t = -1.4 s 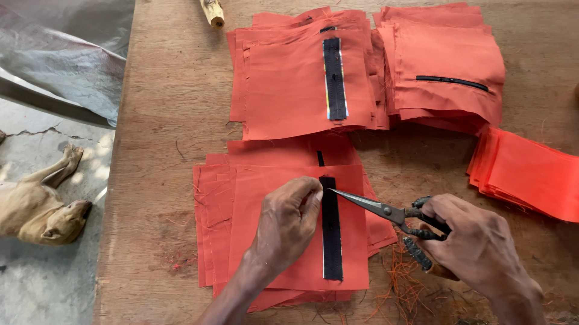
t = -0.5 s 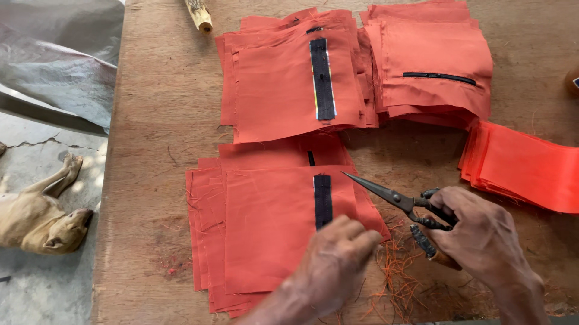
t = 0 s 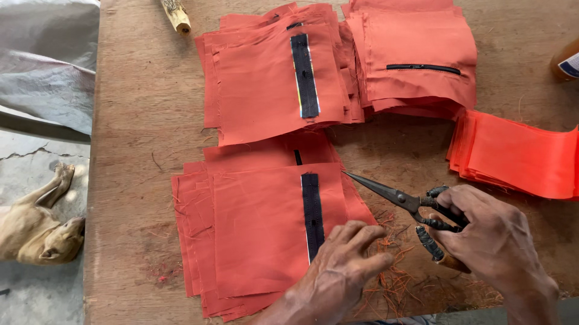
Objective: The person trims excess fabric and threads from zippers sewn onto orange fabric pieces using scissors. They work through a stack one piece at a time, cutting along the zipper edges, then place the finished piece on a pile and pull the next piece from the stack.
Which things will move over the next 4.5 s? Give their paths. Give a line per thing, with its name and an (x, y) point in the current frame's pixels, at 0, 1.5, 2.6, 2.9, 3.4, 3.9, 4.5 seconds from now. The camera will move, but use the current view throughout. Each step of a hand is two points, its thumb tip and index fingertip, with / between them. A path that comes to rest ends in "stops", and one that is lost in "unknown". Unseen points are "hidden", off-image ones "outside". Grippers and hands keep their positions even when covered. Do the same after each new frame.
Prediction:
metal scissors with wrapped black handles: (410, 201) (383, 219) (394, 202) (400, 198) (402, 200) (404, 206) (406, 216)
orange fabric piece with black zipper: (282, 229) (282, 228) (282, 229) (282, 229) (282, 229) (283, 211) (279, 80)
left hand: (362, 260)/(387, 256) (310, 204)/(306, 202) (335, 229)/(338, 223) (373, 260)/(389, 228) (313, 195)/(304, 162) (295, 169)/(285, 147) (311, 57)/(306, 13)
right hand: (438, 226)/(446, 202) (412, 240)/(410, 203) (413, 223)/(421, 202) (419, 222)/(428, 203) (413, 221)/(427, 206) (412, 219)/(427, 209) (424, 219)/(434, 218)

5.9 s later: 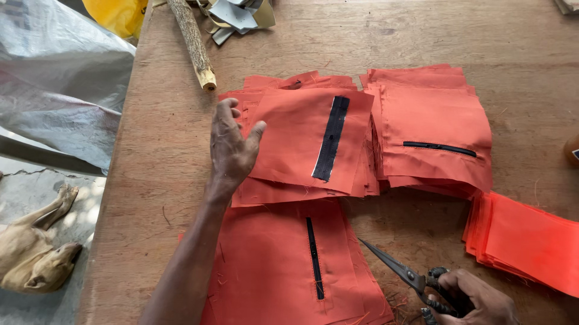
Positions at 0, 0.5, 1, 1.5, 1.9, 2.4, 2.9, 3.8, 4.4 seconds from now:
metal scissors with wrapped black handles: (417, 281) (417, 277) (417, 275) (416, 275) (415, 272) (403, 297) (391, 291) (387, 289) (421, 283)
left hand: (265, 128)/(241, 104) (313, 217)/(324, 164) (301, 193)/(298, 187) (299, 189)/(308, 145) (302, 282)/(304, 271) (305, 278)/(308, 278) (306, 278)/(306, 281) (318, 272)/(317, 265) outside
right hand: (430, 300)/(440, 288) (425, 298)/(441, 286) (426, 298)/(442, 283) (428, 296)/(442, 281) (427, 296)/(441, 280) outside/(436, 290) (426, 320)/(417, 277) (411, 308)/(413, 280) (447, 305)/(456, 284)

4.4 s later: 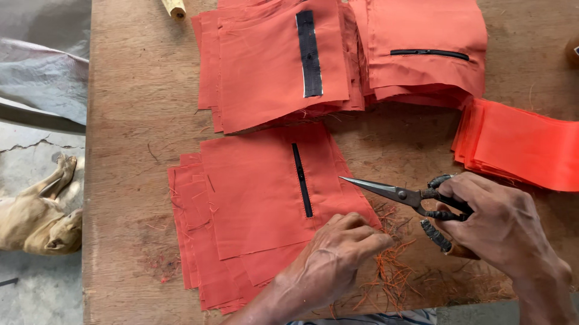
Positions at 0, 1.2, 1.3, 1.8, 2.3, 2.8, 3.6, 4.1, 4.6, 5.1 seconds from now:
metal scissors with wrapped black handles: (411, 198) (380, 220) (380, 220) (378, 222) (393, 211) (412, 206) (422, 197) (380, 205) (373, 207) (373, 207)
orange fabric piece with black zipper: (273, 188) (275, 189) (275, 189) (275, 189) (274, 189) (273, 186) (255, 251) (263, 238) stops
left hand: (363, 260)/(391, 242) (315, 221)/(312, 214) (313, 219)/(309, 218) (311, 213)/(304, 213) (342, 249)/(333, 250) (304, 240)/(299, 224) (263, 177)/(267, 174) (300, 198)/(292, 194) (291, 188)/(284, 187) (288, 187)/(285, 188)
right hand: (435, 214)/(444, 193) (406, 228)/(409, 201) (406, 227)/(407, 201) (408, 233)/(404, 202) (416, 224)/(421, 204) (439, 227)/(447, 202) (449, 220)/(457, 195) (402, 220)/(412, 201) (404, 225)/(403, 201) (407, 222)/(402, 200)

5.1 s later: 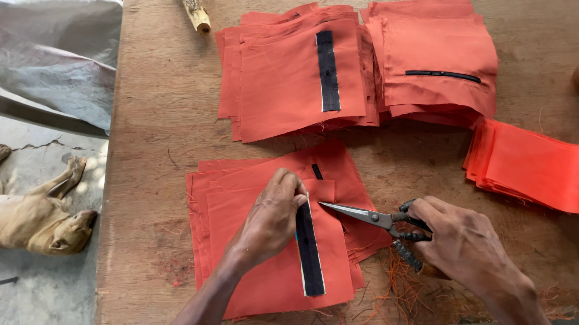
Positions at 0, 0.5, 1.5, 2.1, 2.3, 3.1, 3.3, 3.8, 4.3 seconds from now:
metal scissors with wrapped black handles: (384, 220) (376, 217) (386, 210) (407, 211) (398, 223) (375, 223) (377, 221) (366, 215) (400, 203)
left hand: (302, 197)/(300, 198) (303, 193)/(299, 196) (305, 197)/(304, 196) (401, 295)/(396, 281) (328, 251)/(316, 225) (297, 212)/(293, 207) (298, 210)/(291, 210) (299, 208)/(292, 211) (401, 274)/(380, 272)
right hand: (418, 237)/(413, 214) (405, 239)/(401, 203) (410, 230)/(412, 207) (436, 235)/(441, 200) (426, 248)/(427, 213) (406, 243)/(403, 212) (404, 239)/(404, 209) (381, 225)/(394, 207) (422, 225)/(433, 202)

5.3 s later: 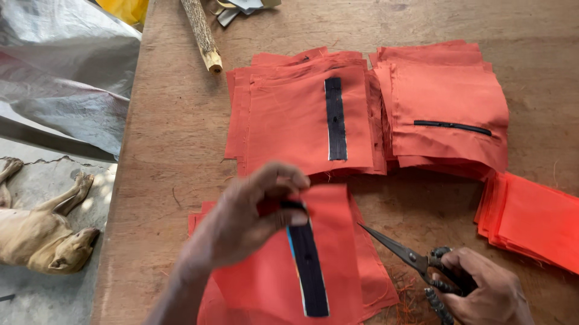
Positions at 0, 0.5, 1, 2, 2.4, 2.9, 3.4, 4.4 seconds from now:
metal scissors with wrapped black handles: (419, 262) (419, 270) (418, 262) (417, 252) (415, 254) (414, 257) (408, 281) (419, 289)
orange fabric piece with black zipper: (285, 262) (302, 120) (297, 116) stops
left hand: (300, 221)/(297, 191) (337, 82)/(338, 55) (329, 141)/(326, 116) (331, 290)/(328, 282) (331, 287)/(325, 278) (316, 287)/(327, 274) (322, 270)/(325, 267) (333, 286)/(333, 280)
right hand: (435, 278)/(449, 260) (437, 288)/(449, 276) (436, 281)/(451, 262) (429, 279)/(444, 265) (428, 279)/(444, 263) (427, 282)/(444, 266) (438, 309)/(437, 270) (455, 314)/(453, 279)

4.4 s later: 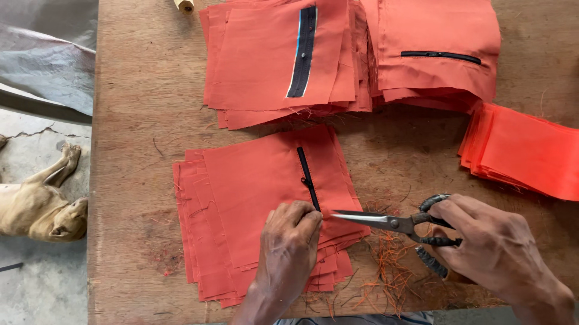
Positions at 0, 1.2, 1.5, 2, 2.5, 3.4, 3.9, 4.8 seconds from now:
metal scissors with wrapped black handles: (404, 225) (392, 225) (392, 226) (397, 220) (408, 211) (418, 212) (426, 208) (381, 209)
orange fabric piece with black zipper: (282, 196) (280, 195) (279, 195) (281, 194) (281, 194) (283, 191) (289, 246) (273, 226)
left hand: (320, 222)/(320, 217) (314, 217)/(317, 216) (316, 218)/(318, 216) (363, 297)/(376, 288) (347, 304)/(361, 288) (295, 225)/(294, 219) (221, 233)/(212, 226) (310, 181)/(307, 175)
right hand: (436, 243)/(436, 212) (431, 231)/(423, 208) (426, 232)/(422, 208) (426, 234)/(426, 210) (438, 232)/(437, 202) (441, 234)/(452, 212) (445, 226)/(457, 207) (410, 227)/(412, 204)

